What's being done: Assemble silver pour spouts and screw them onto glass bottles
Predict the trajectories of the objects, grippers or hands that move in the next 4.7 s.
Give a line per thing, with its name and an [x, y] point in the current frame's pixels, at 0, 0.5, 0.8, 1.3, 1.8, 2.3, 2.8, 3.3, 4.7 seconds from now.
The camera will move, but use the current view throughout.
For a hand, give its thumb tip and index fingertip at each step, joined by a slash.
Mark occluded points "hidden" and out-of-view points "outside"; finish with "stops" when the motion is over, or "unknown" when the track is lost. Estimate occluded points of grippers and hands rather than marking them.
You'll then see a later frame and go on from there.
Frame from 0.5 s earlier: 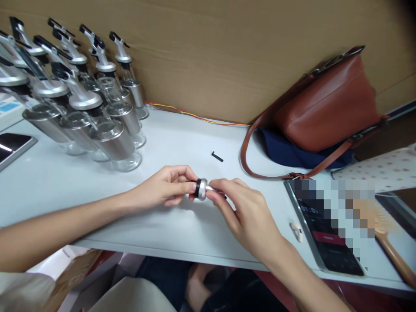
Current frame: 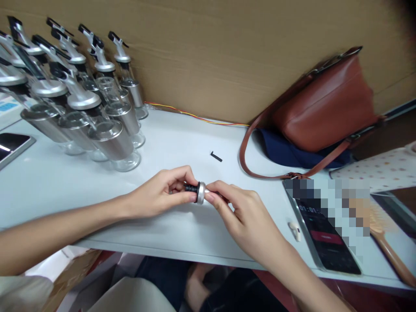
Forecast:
silver pour spout with black stopper: [200, 192] [207, 182] [202, 185] [197, 194] [195, 199] [194, 200] [199, 181] [202, 190] [208, 211]
small black plastic spout lever: [216, 157] [216, 157] [216, 157] [216, 157] [216, 157] [216, 157] [216, 157] [213, 162] [224, 200]
left hand: [200, 196]/[193, 192] [197, 186]/[197, 183] [202, 190]/[199, 179] [199, 201]/[193, 191] [193, 211]/[190, 196] [189, 211]/[191, 199] [198, 196]/[195, 182] [193, 203]/[199, 189] [201, 221]/[209, 210]
right hand: [206, 192]/[202, 202] [217, 177]/[202, 172] [204, 192]/[193, 182] [197, 202]/[198, 194] [198, 210]/[198, 201] [197, 211]/[201, 203] [220, 173]/[217, 173] [222, 163]/[217, 163] [215, 210]/[220, 203]

